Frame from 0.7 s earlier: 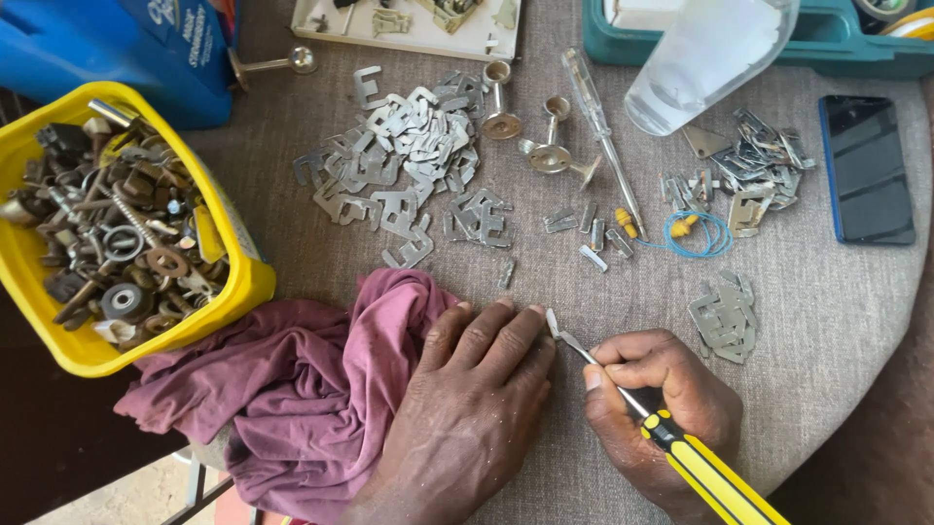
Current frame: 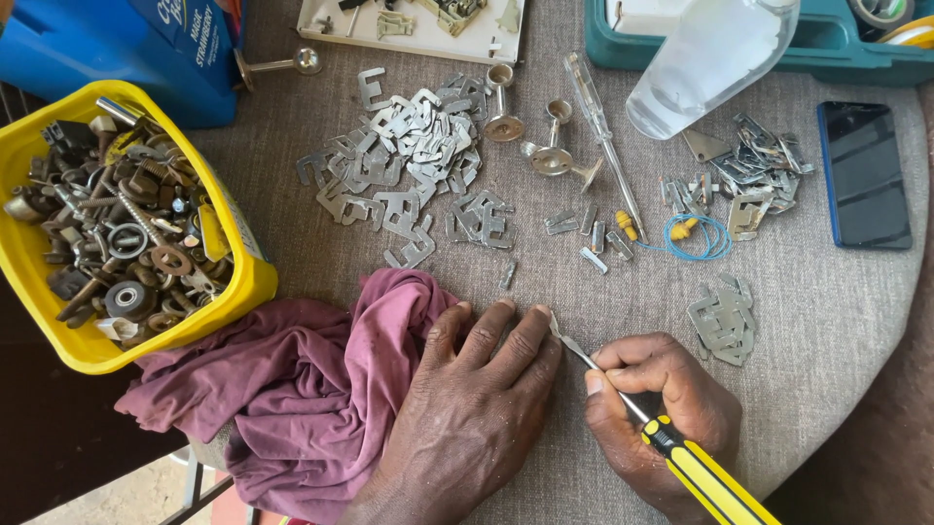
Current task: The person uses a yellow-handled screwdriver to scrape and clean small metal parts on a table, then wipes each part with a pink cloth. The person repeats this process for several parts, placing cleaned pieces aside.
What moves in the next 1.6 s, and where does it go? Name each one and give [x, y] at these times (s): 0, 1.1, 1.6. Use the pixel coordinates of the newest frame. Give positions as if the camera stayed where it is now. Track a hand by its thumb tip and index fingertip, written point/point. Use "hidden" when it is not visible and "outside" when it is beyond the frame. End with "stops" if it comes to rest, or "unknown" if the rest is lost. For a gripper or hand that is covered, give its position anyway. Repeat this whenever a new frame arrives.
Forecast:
right hand: [591, 374]/[613, 390] [585, 367]/[600, 378] [587, 360]/[603, 368]

